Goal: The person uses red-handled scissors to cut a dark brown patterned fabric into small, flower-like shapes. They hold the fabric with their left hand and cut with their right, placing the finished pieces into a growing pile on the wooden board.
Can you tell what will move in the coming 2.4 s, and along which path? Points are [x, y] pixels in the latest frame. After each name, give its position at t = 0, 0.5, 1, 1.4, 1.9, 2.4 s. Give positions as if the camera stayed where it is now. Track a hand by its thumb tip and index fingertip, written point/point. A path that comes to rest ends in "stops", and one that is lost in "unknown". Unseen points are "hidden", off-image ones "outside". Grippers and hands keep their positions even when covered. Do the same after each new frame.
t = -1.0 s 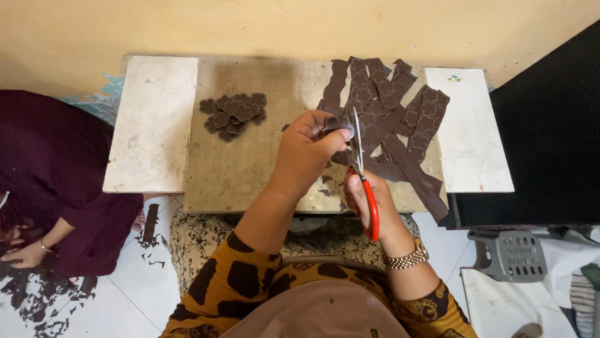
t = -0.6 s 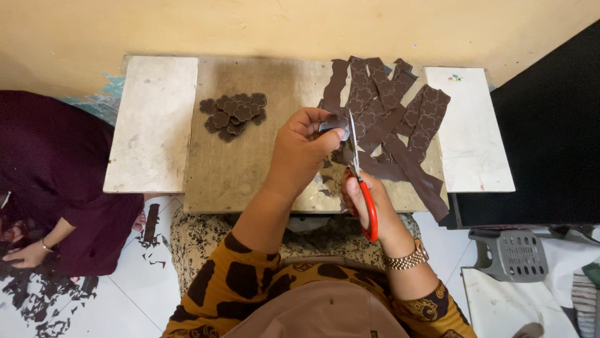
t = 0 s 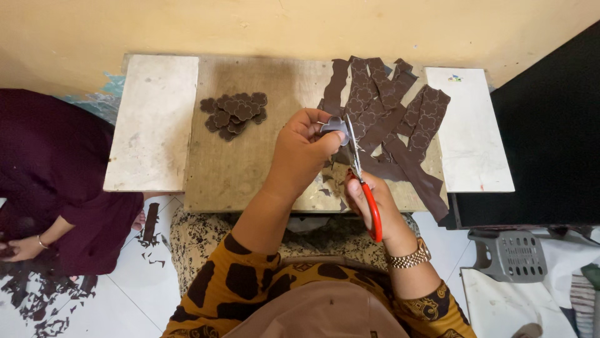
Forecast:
small brown patterned fabric piece: [335, 129] [334, 127] [337, 131] [339, 131] [346, 136] [355, 137]
left hand: [339, 136]/[333, 123] [337, 133]/[328, 116] [343, 138]/[330, 121] [344, 136]/[339, 127] [349, 142]/[348, 140] [358, 141]/[354, 142]
right hand: [353, 182]/[355, 199] [349, 182]/[353, 199] [356, 183]/[351, 198] [356, 184]/[350, 199] [363, 185]/[354, 199] [365, 179]/[354, 192]

